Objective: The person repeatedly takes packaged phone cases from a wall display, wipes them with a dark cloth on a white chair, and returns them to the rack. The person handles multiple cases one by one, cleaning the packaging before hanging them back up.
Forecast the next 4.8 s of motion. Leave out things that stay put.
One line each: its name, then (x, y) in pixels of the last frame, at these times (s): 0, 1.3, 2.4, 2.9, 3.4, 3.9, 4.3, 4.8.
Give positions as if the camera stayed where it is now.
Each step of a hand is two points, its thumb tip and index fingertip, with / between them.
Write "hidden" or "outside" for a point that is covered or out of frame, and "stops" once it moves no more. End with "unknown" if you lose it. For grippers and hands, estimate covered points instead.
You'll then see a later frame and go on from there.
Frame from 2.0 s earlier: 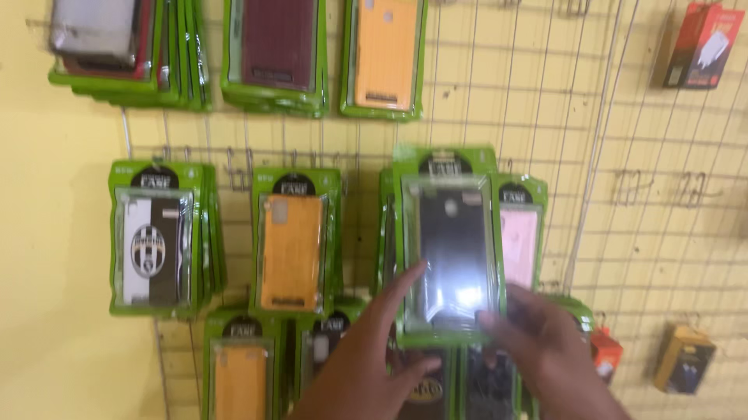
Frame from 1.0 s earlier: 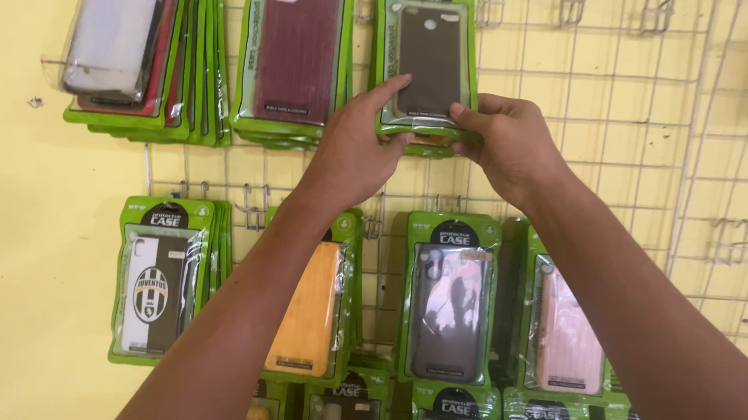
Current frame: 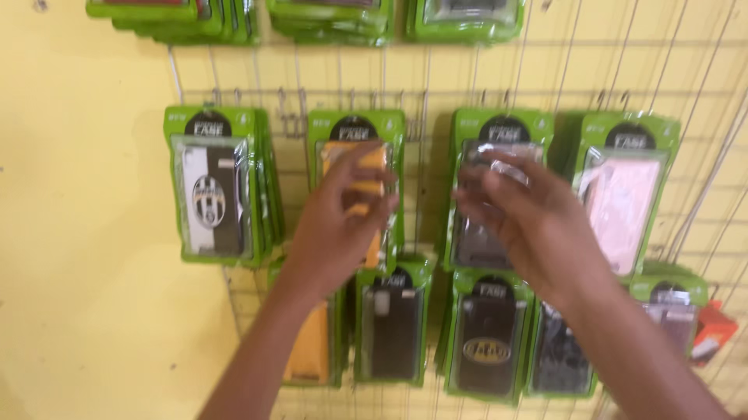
left hand: (391, 203)/(377, 151) outside outside outside outside outside outside outside
right hand: (491, 181)/(486, 162) outside outside outside outside outside outside outside

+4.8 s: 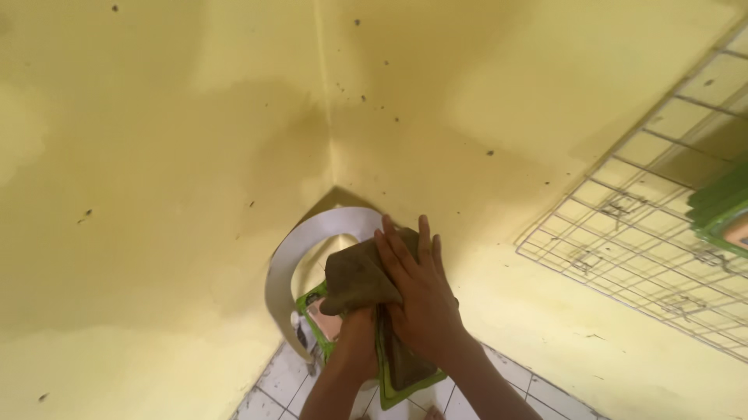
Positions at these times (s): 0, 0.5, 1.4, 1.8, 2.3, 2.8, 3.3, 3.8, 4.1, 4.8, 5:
smoky gray phone case in green packaging: (400, 356) (383, 260) (399, 292) (359, 301) (360, 328) (331, 256) (306, 304) (333, 346) (343, 340) (469, 335) (547, 392)
dark cloth: (372, 278) (362, 296) (408, 323) (429, 286) (339, 261) (326, 292) (348, 324) (361, 276) (347, 296) stops
left hand: (376, 280)/(394, 269) (346, 248)/(373, 242) (396, 280)/(383, 249) (344, 288)/(349, 277) (344, 293)/(368, 284) (314, 268)/(339, 257) (290, 294)/(297, 293) (317, 337)/(321, 336) (329, 331)/(330, 331) (482, 381)/(463, 315) (521, 402)/(505, 350)
right hand: (386, 289)/(376, 224) (379, 341)/(367, 290) (412, 314)/(407, 285) (465, 283)/(445, 287) (357, 296)/(355, 246) (340, 334)/(325, 304) (371, 327)/(356, 315) (367, 304)/(359, 294) (355, 304)/(353, 294) (486, 350)/(471, 344) (581, 403)/(560, 386)

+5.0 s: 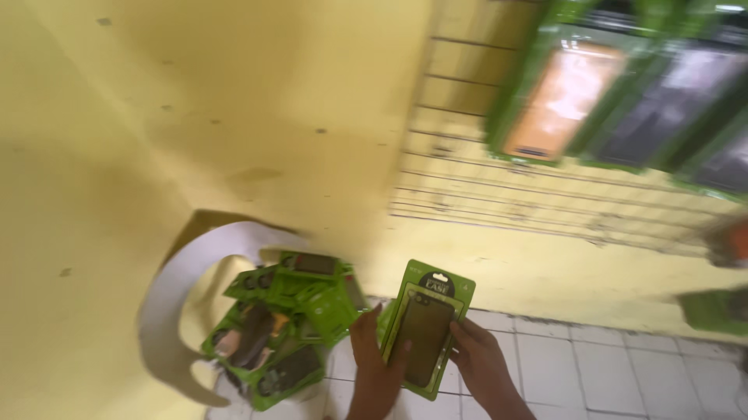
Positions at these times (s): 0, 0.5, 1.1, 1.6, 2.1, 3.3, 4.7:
smoky gray phone case in green packaging: (425, 329) (617, 325) outside hidden hidden hidden hidden
left hand: (408, 347)/(382, 309) (577, 331)/(575, 325) outside unknown
right hand: (456, 324)/(441, 317) (645, 347)/(634, 316) outside unknown

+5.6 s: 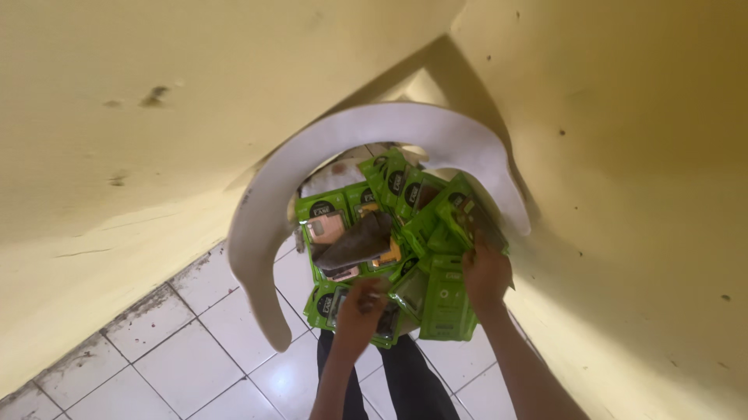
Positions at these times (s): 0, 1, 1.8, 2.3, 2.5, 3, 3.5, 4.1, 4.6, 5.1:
dark phone case with red label in green packaging: (479, 222) (329, 336) outside outside outside outside outside outside outside (258, 348)
dark cloth: (355, 244) (338, 243) outside outside outside outside outside outside outside (403, 309)
left hand: (384, 301)/(380, 282) (322, 328)/(319, 321) outside unknown
right hand: (470, 254)/(479, 231) (357, 255)/(350, 242) unknown

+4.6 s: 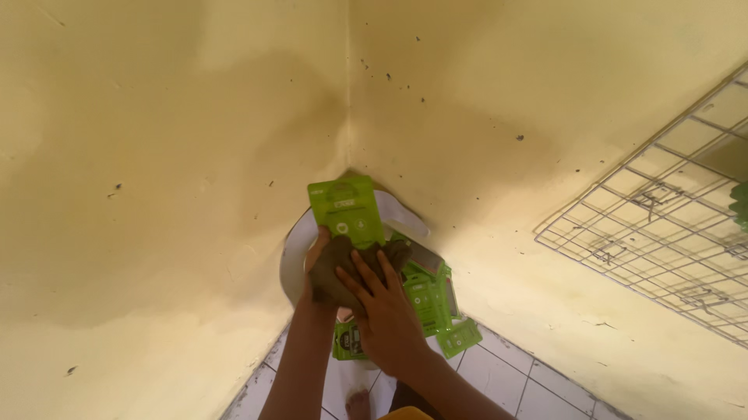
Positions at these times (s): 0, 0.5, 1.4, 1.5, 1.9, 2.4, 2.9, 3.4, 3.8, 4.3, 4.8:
dark phone case with red label in green packaging: (349, 224) (327, 250) (363, 304) (368, 300) (412, 301) (508, 368) outside outside outside hidden hidden
dark cloth: (348, 271) (394, 283) (374, 271) (381, 278) stops
left hand: (325, 215)/(354, 204) (303, 239)/(316, 236) (355, 293)/(346, 288) (370, 292)/(357, 283) (408, 309)/(395, 280) (476, 360)/(479, 352) outside outside outside unknown
right hand: (360, 311)/(337, 268) (395, 289)/(395, 277) (375, 275)/(378, 278) (382, 276)/(375, 288) (424, 293)/(417, 295) (539, 380)/(525, 367) outside outside outside unknown

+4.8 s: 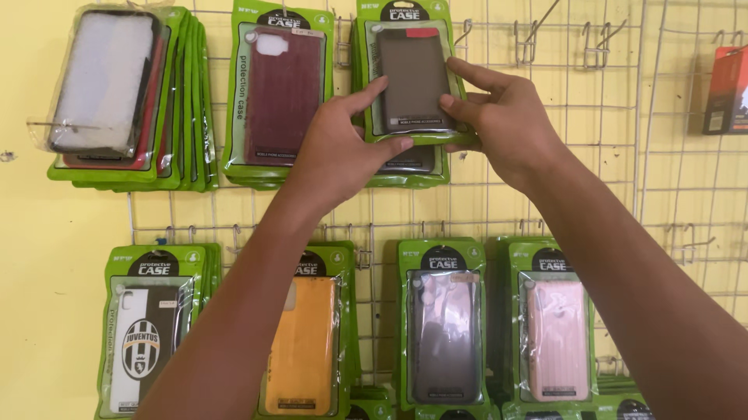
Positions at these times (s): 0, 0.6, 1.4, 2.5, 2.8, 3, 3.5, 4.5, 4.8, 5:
left hand: (403, 152)/(379, 82) (403, 156)/(382, 81) outside unknown
right hand: (445, 101)/(449, 66) (446, 116)/(451, 81) outside outside outside outside outside outside outside outside

